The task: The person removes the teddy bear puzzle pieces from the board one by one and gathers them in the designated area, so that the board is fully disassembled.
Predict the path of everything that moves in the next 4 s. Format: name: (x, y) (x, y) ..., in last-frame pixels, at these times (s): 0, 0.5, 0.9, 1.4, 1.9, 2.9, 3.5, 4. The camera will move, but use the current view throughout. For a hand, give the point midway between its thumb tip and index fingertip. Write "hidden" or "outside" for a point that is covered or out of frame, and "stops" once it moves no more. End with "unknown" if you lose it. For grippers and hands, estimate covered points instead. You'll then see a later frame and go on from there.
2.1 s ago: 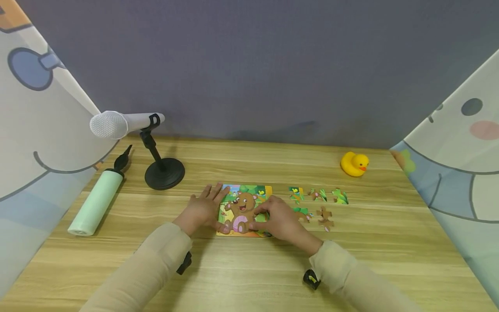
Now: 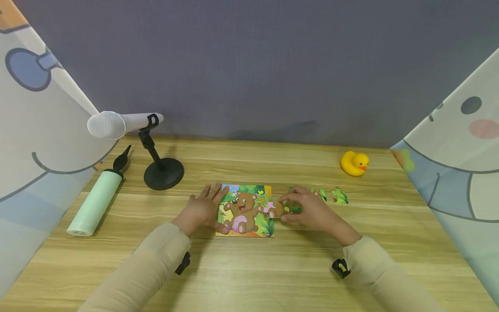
puzzle piece with pink belly and brown leg: (274, 210) (312, 210) (335, 212) (348, 218) stops
right hand: (281, 214) (320, 214) (346, 217) (359, 223) (358, 225) (292, 209) (246, 211) (234, 205)

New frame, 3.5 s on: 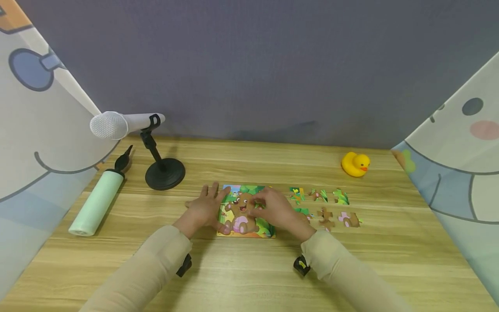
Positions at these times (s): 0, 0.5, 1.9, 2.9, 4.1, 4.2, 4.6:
puzzle corner piece with blue sky and green foliage: (232, 193) (232, 193) (236, 192) (263, 202) (303, 237) stops
right hand: (247, 211) (235, 205) (234, 201) (266, 205) (309, 244) (309, 244) (304, 231)

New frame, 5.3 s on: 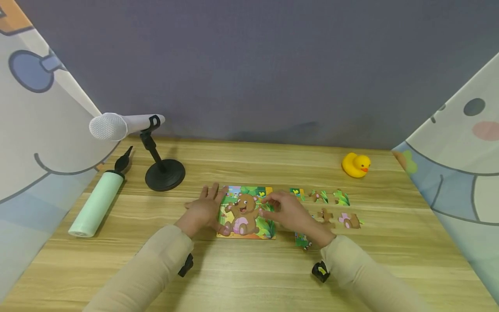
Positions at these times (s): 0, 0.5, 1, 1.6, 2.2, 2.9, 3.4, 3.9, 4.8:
puzzle piece with bear's arm and mouth: (233, 209) (233, 209) (233, 209) (232, 207) (239, 207) (244, 205) (262, 207) (293, 211) (331, 239)
right hand: (260, 213) (236, 210) (234, 214) (233, 208) (240, 209) (245, 211) (262, 212) (296, 217) (340, 245)

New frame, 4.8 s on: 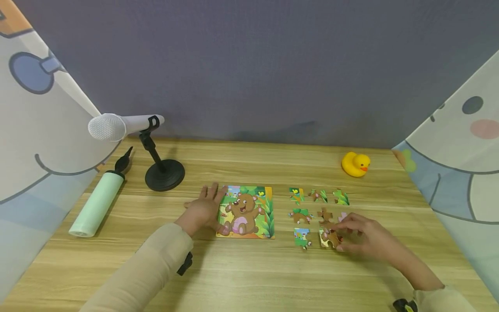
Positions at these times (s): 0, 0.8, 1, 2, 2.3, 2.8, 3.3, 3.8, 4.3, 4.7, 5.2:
yellow puzzle corner piece with bear's foot: (225, 226) (225, 226) (225, 226) (225, 226) (225, 226) (229, 222) (233, 220) (237, 218) (245, 217) (259, 215) (285, 215)
right hand: (338, 245) (334, 243) (326, 233) (243, 225) (232, 226) (230, 229) (236, 218) (239, 223) (248, 224) (261, 221) (289, 221)

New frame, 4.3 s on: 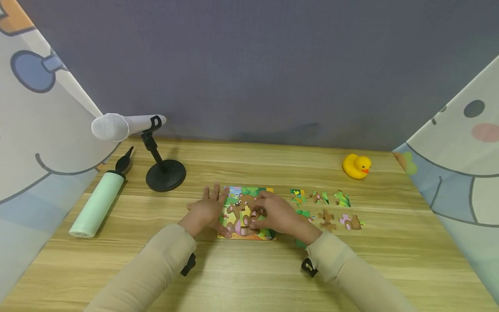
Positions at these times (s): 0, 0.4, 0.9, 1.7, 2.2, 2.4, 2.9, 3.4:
yellow puzzle corner piece with bear's foot: (247, 218) (261, 216) (287, 217) (344, 232) (360, 243) stops
right hand: (250, 225) (263, 222) (291, 223) (353, 241) (369, 252) (369, 254) (369, 247) (350, 229)

